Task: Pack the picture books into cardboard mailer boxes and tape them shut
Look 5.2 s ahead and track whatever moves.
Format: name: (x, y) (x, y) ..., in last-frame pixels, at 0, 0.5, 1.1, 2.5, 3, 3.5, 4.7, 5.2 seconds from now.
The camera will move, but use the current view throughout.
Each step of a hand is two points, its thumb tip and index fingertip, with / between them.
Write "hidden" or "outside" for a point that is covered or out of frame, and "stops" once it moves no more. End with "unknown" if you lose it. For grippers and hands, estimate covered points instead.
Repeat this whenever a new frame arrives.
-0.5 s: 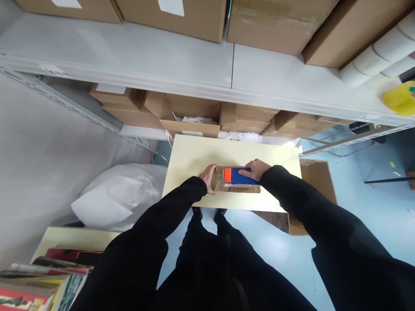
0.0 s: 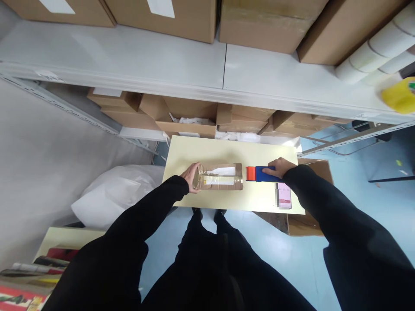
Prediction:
small cardboard mailer box with white label: (220, 177) (210, 175) (211, 176) (210, 177) (209, 177) (209, 175) (213, 179) (210, 171)
blue and orange tape dispenser: (262, 174) (256, 176) (242, 177) (259, 169) (261, 175) stops
left hand: (200, 189)/(202, 163) (189, 188)/(193, 164) (213, 192)/(210, 167) (202, 194)/(193, 165) (192, 192)/(186, 176) (192, 189)/(189, 175) (198, 177)/(196, 172) (193, 171)/(189, 164)
right hand: (262, 170)/(270, 173) (255, 174)/(262, 175) (240, 174)/(248, 173) (261, 172)/(265, 174) (255, 181)/(264, 176) (227, 188)/(231, 171) (230, 175)/(229, 173) (243, 173)/(245, 169)

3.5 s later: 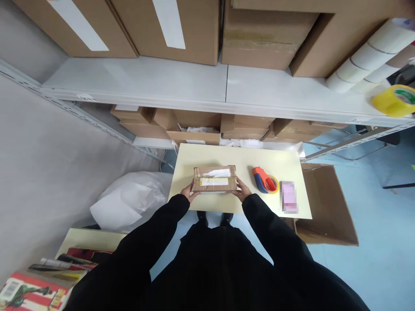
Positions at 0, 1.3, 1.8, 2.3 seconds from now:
left hand: (199, 192)/(196, 179) (204, 181)/(203, 176) (200, 175)/(196, 169) (211, 186)/(212, 173)
right hand: (232, 191)/(235, 175) (235, 178)/(233, 177) (247, 177)/(249, 173) (258, 185)/(260, 183)

